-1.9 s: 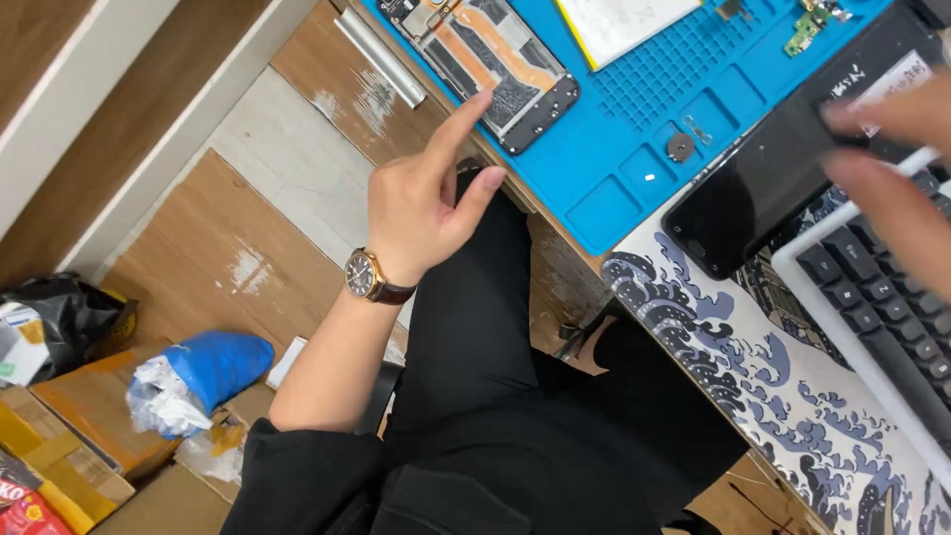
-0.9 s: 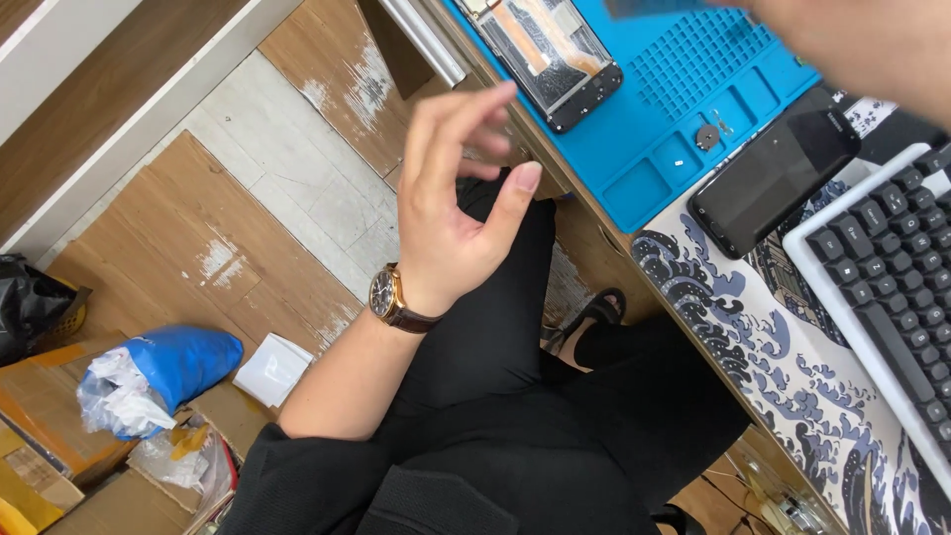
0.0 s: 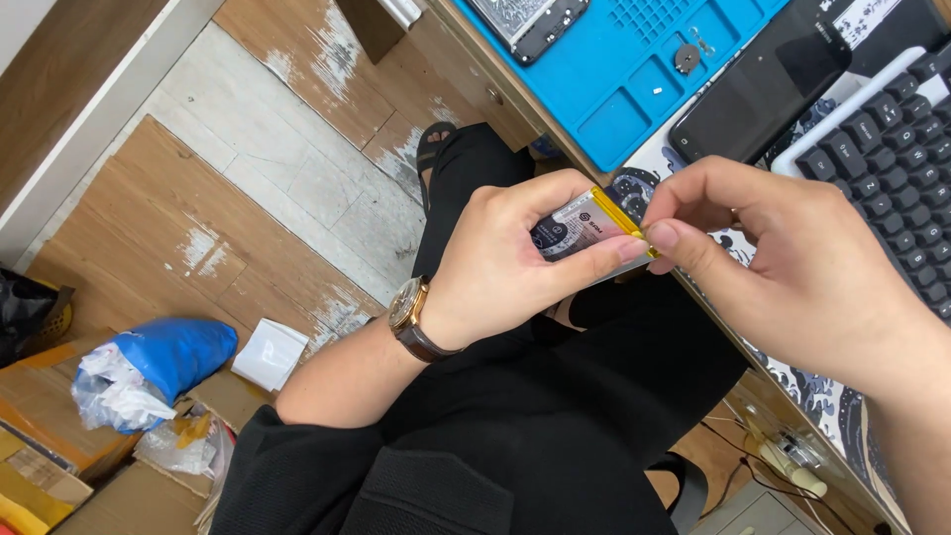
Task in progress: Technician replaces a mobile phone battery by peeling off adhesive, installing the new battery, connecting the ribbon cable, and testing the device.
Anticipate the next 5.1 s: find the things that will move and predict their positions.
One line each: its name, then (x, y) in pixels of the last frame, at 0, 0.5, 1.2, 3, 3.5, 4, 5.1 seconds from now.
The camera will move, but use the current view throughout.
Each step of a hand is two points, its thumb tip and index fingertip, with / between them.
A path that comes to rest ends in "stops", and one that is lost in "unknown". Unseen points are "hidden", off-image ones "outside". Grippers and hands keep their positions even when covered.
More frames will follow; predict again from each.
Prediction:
white SAM battery with yellow edges: (591, 235) (581, 231) (491, 299) (750, 114) (759, 61) (766, 74) (778, 98)
left hand: (635, 250)/(614, 229) (601, 235)/(600, 210) (509, 295)/(512, 283) (685, 87)/(720, 78) (664, 61)/(713, 20) (725, 110)/(743, 38) (736, 119)/(738, 66)
right hand: (656, 230)/(653, 239) (696, 216)/(704, 205) (551, 274)/(534, 283) unknown

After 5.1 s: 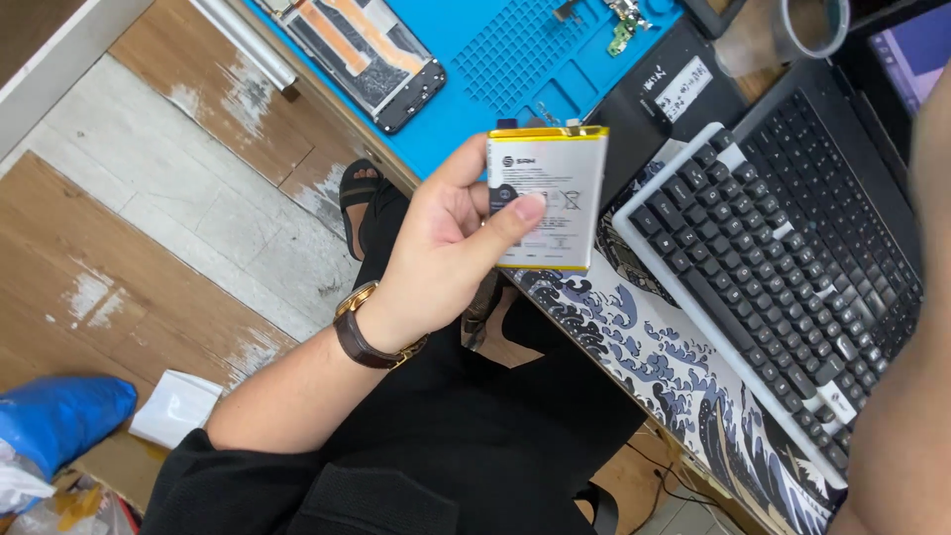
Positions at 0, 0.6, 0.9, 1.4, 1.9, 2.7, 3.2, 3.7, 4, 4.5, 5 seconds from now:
white SAM battery with yellow edges: (547, 196) (405, 197) (409, 47) (370, 41) (423, 169) (582, 527) outside (672, 502) (625, 475) (588, 456) (575, 424)
opened phone with exposed circuit board: (357, 48) (357, 48) (357, 48) (384, 71) (405, 124) (559, 429) (620, 409) (645, 387) (659, 375) stops
blue adhesive backing film: hidden hidden hidden hidden hidden hidden hidden hidden hidden (587, 460) (557, 455)
left hand: (534, 205)/(542, 157) (377, 214)/(358, 177) (262, 93)/(234, 35) (317, 89)/(241, 29) (340, 199)/(327, 104) (562, 464)/(567, 419) (635, 439)/(672, 409) unknown

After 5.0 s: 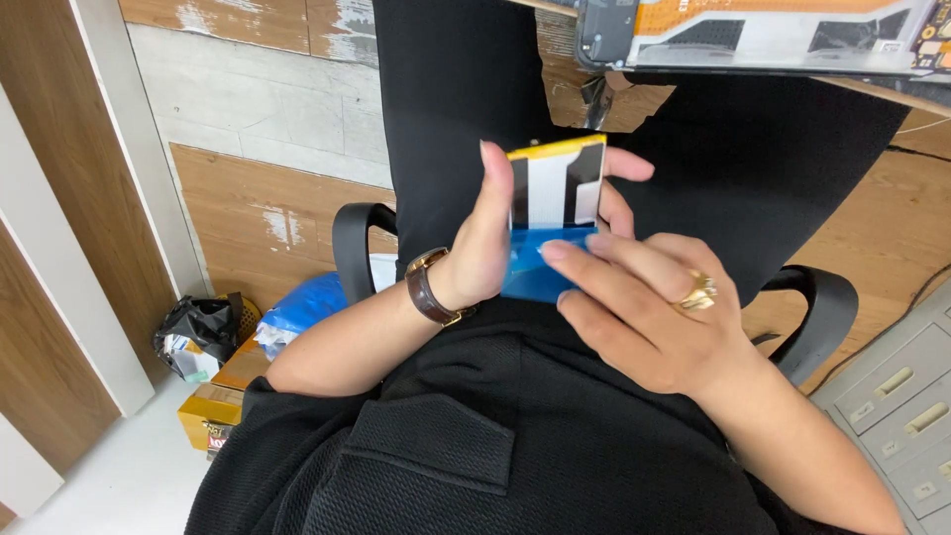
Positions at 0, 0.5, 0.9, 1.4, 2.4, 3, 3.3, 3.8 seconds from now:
white SAM battery with yellow edges: (556, 201) (522, 144) (521, 153) (320, 261) (650, 102) (610, 165) (562, 233) (481, 346)
blue adhesive backing film: (547, 263) (616, 117) (549, 55) (179, 122) (54, 39) (129, 73) outside hidden
left hand: (486, 147)/(646, 173) (534, 203)/(562, 81) (568, 229)/(551, 74) (201, 178)/(170, 122) (86, 78)/(70, 61) (148, 148)/(161, 107) (243, 43)/outside (368, 274)/(410, 173)
right hand: (585, 285)/(578, 302) (674, 96)/(675, 111) (617, 167)/(595, 118) (332, 264)/(313, 231) outside outside outside (484, 225)/(484, 235)

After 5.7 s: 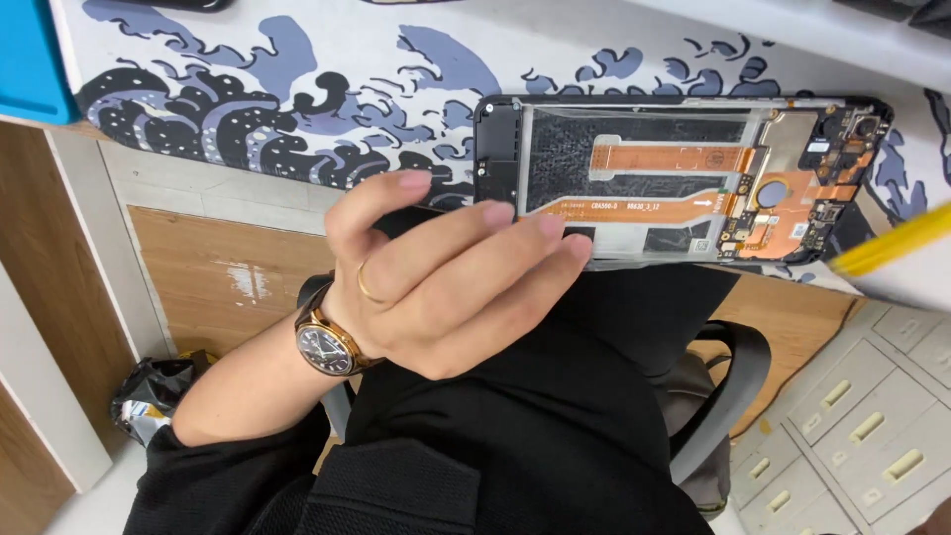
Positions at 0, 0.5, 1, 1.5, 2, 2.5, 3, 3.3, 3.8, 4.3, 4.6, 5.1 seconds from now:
white SAM battery with yellow edges: hidden hidden (643, 212) (624, 208) (616, 184) (604, 181) (590, 174) (590, 177) (588, 190) (551, 176) (586, 199) (584, 188)
left hand: (567, 239)/(583, 249) (550, 230)/(484, 276) (530, 274)/(572, 263) (555, 256)/(513, 276) (558, 246)/(486, 270) (502, 212)/(504, 92) (521, 215)/(493, 142) (515, 225)/(494, 142) (477, 211)/(499, 144) (425, 161)/(491, 133) (455, 176)/(482, 142) (475, 242)/(514, 175)

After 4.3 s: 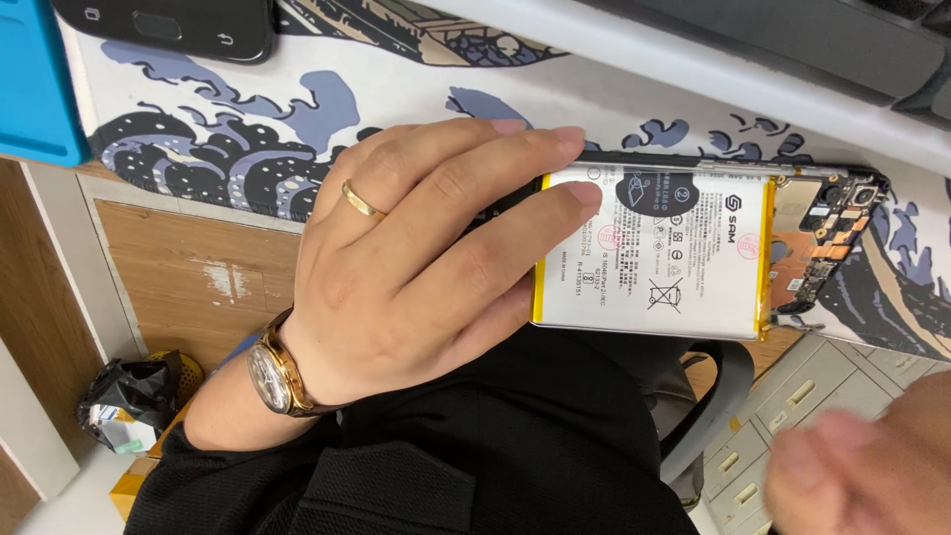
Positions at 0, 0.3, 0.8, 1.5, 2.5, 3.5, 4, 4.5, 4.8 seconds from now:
white SAM battery with yellow edges: (654, 250) (652, 251) (653, 242) (667, 228) (670, 228) (692, 242) (670, 245) (709, 277) (645, 357)
opened phone with exposed circuit board: (672, 238) (672, 238) (672, 238) (672, 238) (672, 238) (672, 238) (672, 238) (692, 251) (652, 316)
left hand: (519, 227)/(582, 196) (549, 243)/(573, 205) (568, 311)/(597, 236) (628, 281)/(628, 190) (599, 205)/(660, 183) (664, 259)/(666, 237) (655, 297)/(669, 225) (714, 370)/(726, 246) (641, 370)/(673, 352)

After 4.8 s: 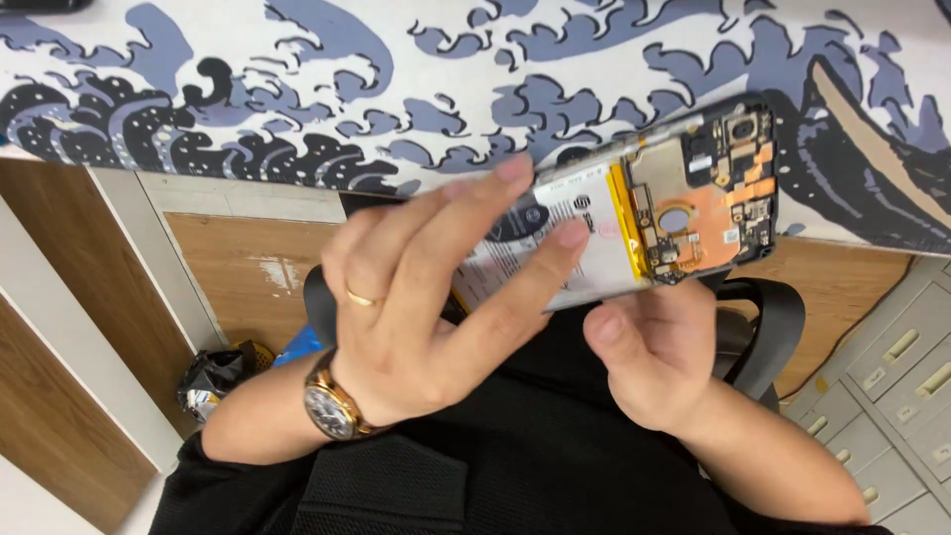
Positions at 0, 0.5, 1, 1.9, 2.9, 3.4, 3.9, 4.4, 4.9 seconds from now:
white SAM battery with yellow edges: (550, 238) (527, 374) (512, 393) (497, 401) (493, 395) (497, 392) (503, 388) (508, 371) (532, 376)
opened phone with exposed circuit board: (609, 215) (549, 346) (532, 369) (516, 377) (519, 368) (524, 365) (531, 361) (535, 348) (557, 349)
left hand: (550, 255)/(579, 226) (538, 374)/(535, 335) (528, 392)/(491, 376) (517, 397)/(490, 383) (518, 389)/(510, 369) (525, 386)/(515, 368) (532, 378)/(519, 357) (540, 363)/(538, 333) (534, 377)/(532, 356)
right hand: (600, 313)/(572, 267) (581, 371)/(593, 379) (575, 367)/(582, 376) (563, 392)/(562, 343) (546, 366)/(565, 374) (545, 370)/(554, 358) (549, 362)/(564, 362) (570, 363)/(571, 344) (593, 361)/(595, 332)

